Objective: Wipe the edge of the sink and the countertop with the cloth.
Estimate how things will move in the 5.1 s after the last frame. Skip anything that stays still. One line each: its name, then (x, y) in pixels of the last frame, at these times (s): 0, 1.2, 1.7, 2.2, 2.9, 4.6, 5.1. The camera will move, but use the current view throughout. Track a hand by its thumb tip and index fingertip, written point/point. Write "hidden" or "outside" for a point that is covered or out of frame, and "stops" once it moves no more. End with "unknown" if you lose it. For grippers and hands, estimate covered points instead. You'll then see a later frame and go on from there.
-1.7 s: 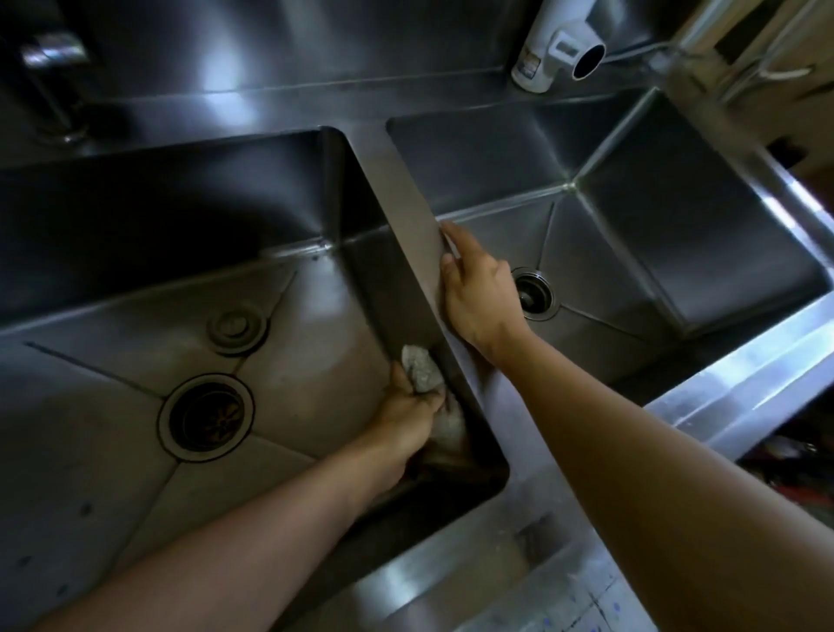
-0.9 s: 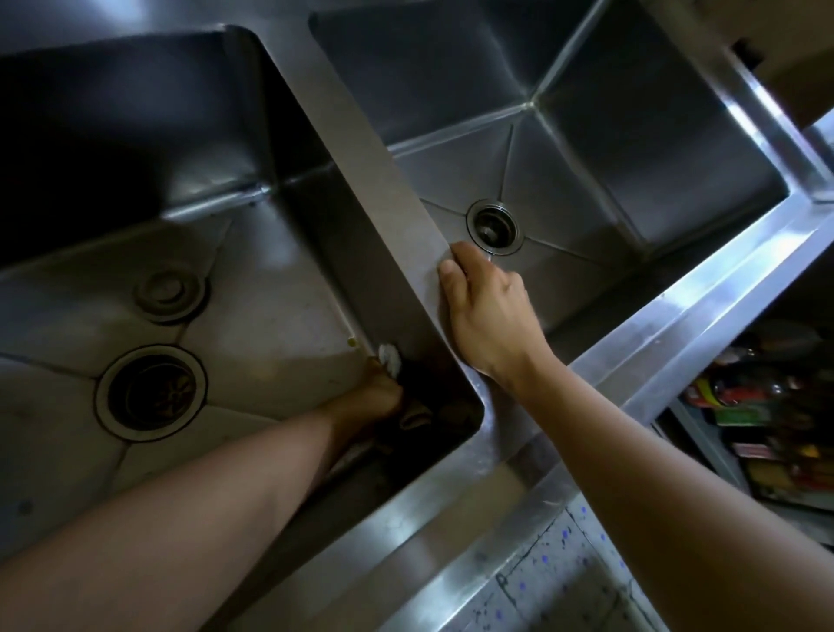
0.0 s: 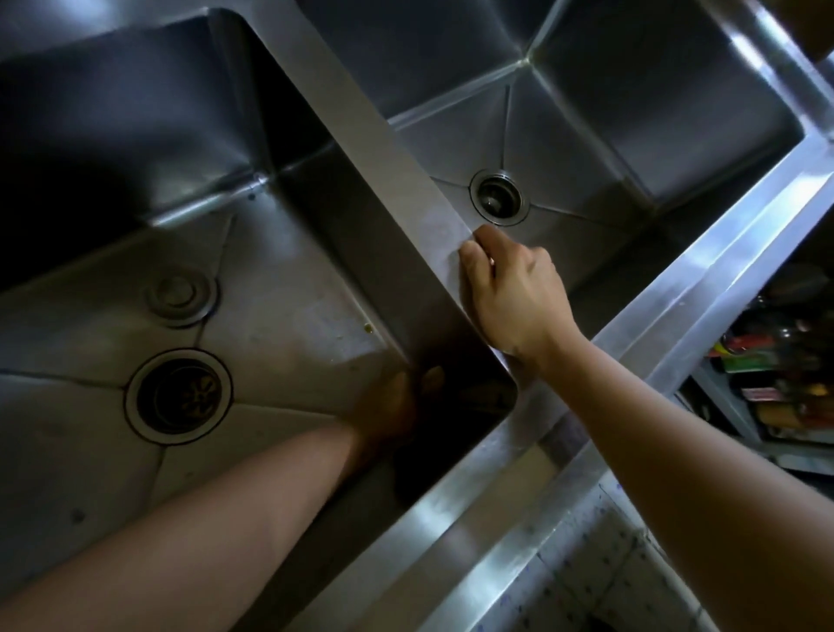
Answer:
gray cleaning cloth: (420, 397) hidden (324, 519) (321, 498) (239, 578) outside outside
right hand: (466, 237)/(469, 266) (461, 305)/(481, 246) (448, 330)/(474, 265) (410, 376)/(435, 312) (285, 461)/(325, 402) (186, 572)/(247, 498) outside/(162, 549)

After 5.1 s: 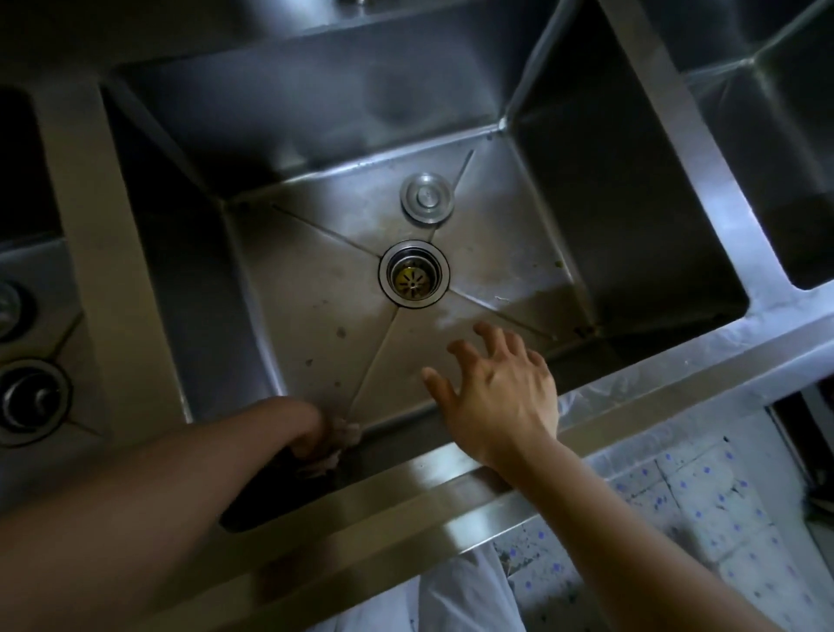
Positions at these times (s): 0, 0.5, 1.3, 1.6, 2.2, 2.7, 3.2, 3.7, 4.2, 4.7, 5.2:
gray cleaning cloth: (338, 444) (336, 438) (447, 397) (521, 367) (539, 312) (553, 272) (547, 271) (552, 270) (503, 166) (503, 172) (474, 260)
right hand: (420, 366)/(448, 346) (438, 359)/(448, 341) (602, 285)/(592, 258) (653, 263)/(647, 226) (674, 214)/(713, 150) (672, 205)/(721, 136) (674, 205)/(719, 138) (666, 205)/(711, 135) (645, 158)/(698, 93) (636, 154)/(689, 86) (580, 183)/(592, 123)

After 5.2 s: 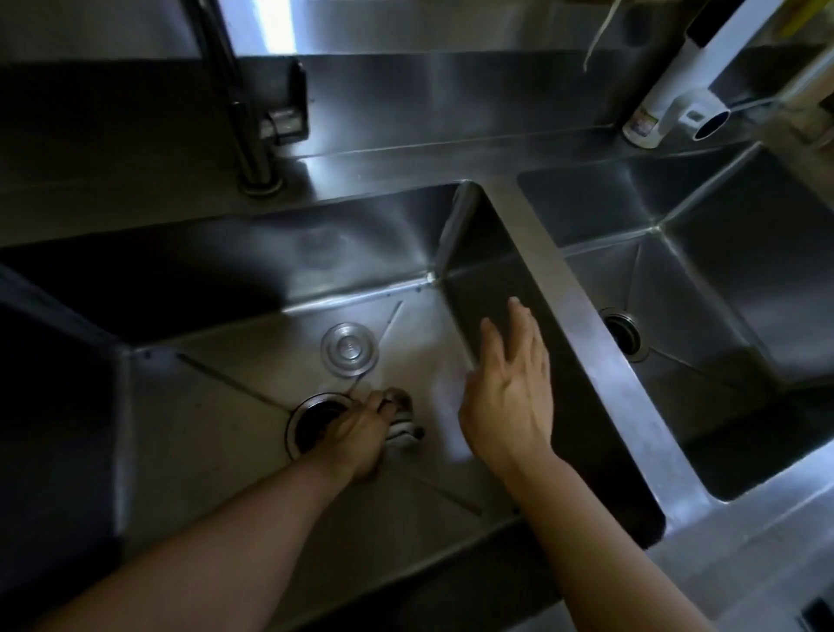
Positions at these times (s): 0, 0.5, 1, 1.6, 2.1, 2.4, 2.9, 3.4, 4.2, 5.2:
gray cleaning cloth: (395, 417) (328, 454) (244, 451) (155, 535) outside hidden hidden outside outside outside
left hand: (376, 439)/(396, 397) (310, 486)/(330, 426) (239, 462)/(236, 431) (151, 537)/(129, 517) outside unknown
right hand: (475, 367)/(484, 309) (410, 429)/(417, 380) (373, 450)/(375, 394) (334, 501)/(323, 417) outside unknown

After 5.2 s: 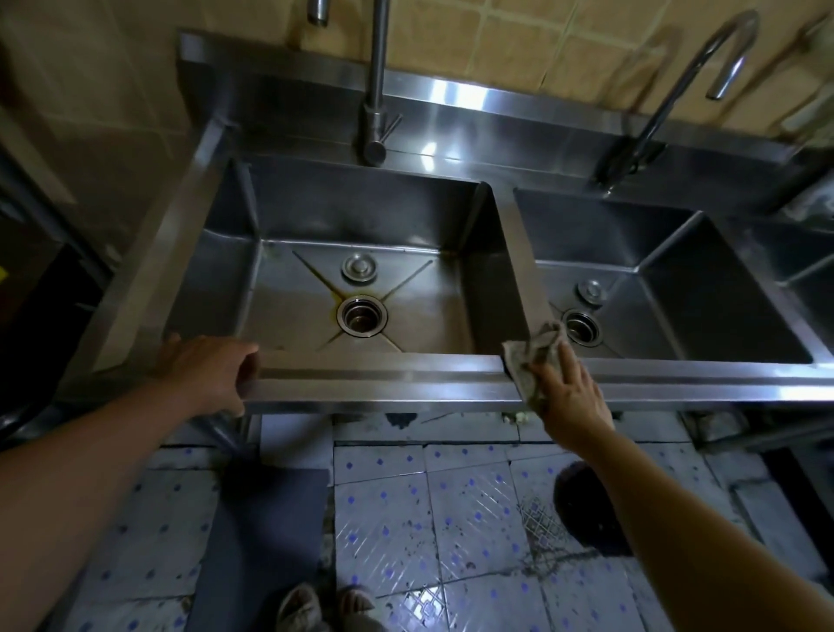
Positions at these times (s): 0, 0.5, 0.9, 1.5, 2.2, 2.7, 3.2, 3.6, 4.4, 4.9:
gray cleaning cloth: (534, 362) (407, 365) (195, 358) (130, 348) (182, 211) (202, 153) (210, 131) (242, 138) (306, 141) (291, 130)
left hand: (245, 411)/(254, 347) (232, 418)/(233, 326) (86, 421)/(89, 330) (48, 372)/(86, 308) (130, 260)/(121, 220) (176, 218)/(159, 186) (178, 170)/(151, 143) (209, 151)/(196, 131) (199, 156)/(203, 139) (193, 154)/(203, 145)
right hand: (541, 409)/(533, 349) (407, 408)/(395, 354) (209, 402)/(186, 351) (68, 390)/(100, 354) (151, 224)/(164, 195) (179, 162)/(190, 136) (190, 148)/(194, 127) (232, 150)/(230, 127) (290, 157)/(303, 137) (283, 124)/(283, 118)

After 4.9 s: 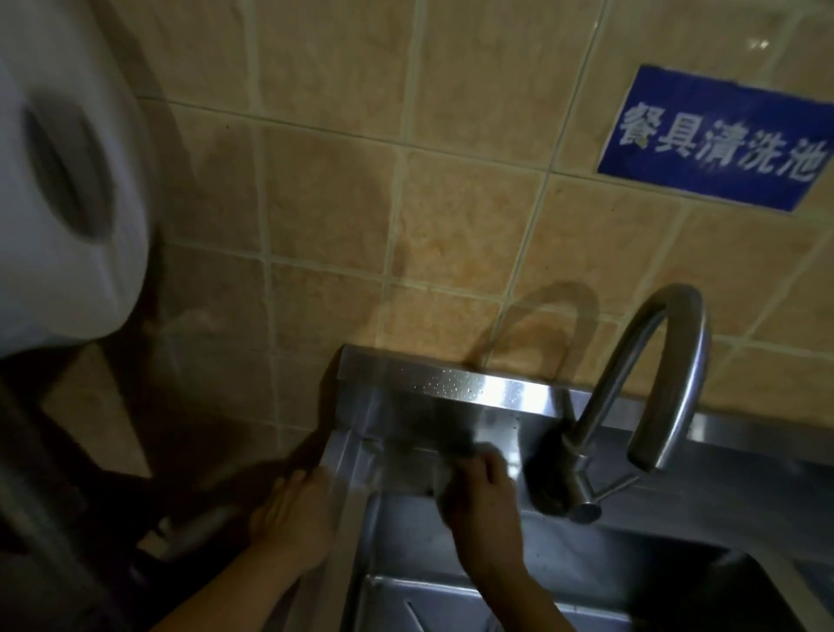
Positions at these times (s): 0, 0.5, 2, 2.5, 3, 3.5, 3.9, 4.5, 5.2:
gray cleaning cloth: (463, 476) (470, 376) (475, 397) (506, 431) (386, 413) (504, 469) (386, 448) (363, 504) (358, 589)
left hand: (320, 503)/(333, 477) (336, 480)/(326, 441) (330, 488)/(327, 468) (330, 485)/(327, 467) (334, 493)/(328, 457) (332, 486)/(337, 468) (312, 483)/(313, 438) (314, 488)/(319, 464) (335, 525)/(333, 471)
right hand: (453, 468)/(450, 454) (448, 414)/(458, 362) (459, 439)/(459, 393) (487, 437)/(512, 418) (375, 439)/(372, 410) (491, 464)/(500, 450) (355, 484)/(361, 482) (347, 513)/(350, 480) (367, 551)/(337, 566)

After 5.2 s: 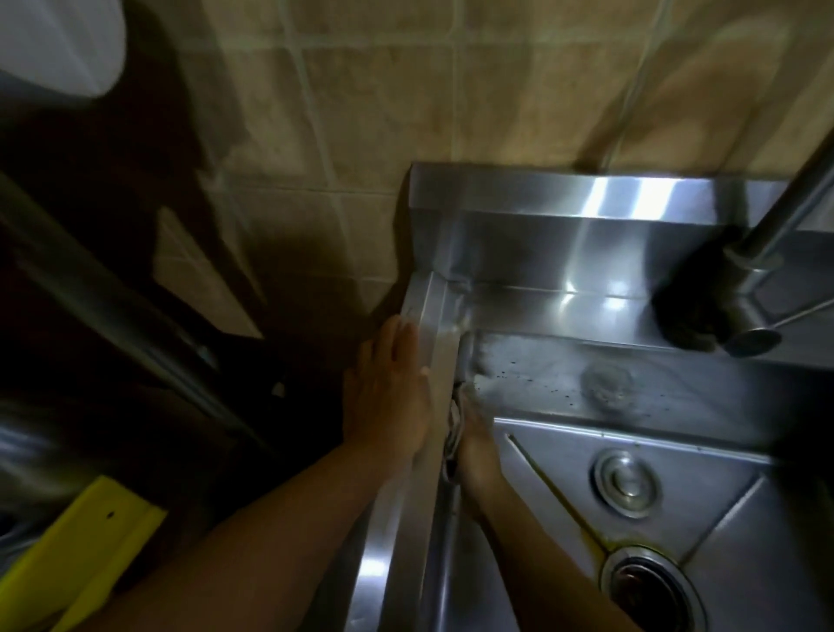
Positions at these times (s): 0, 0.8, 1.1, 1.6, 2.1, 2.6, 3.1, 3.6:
gray cleaning cloth: (457, 424) (444, 496) (436, 519) (445, 524) (441, 583) (434, 622) outside outside
left hand: (426, 364)/(417, 311) (388, 455)/(399, 398) (394, 502)/(391, 425) (395, 507)/(387, 433) (390, 507)/(386, 438) (390, 507)/(387, 440) outside/(369, 558) outside/(366, 556)
right hand: (463, 391)/(434, 404) (451, 492)/(441, 432) (446, 504)/(426, 449) (453, 477)/(430, 505) (422, 569)/(407, 524) (423, 586)/(394, 608) outside/(401, 579) outside

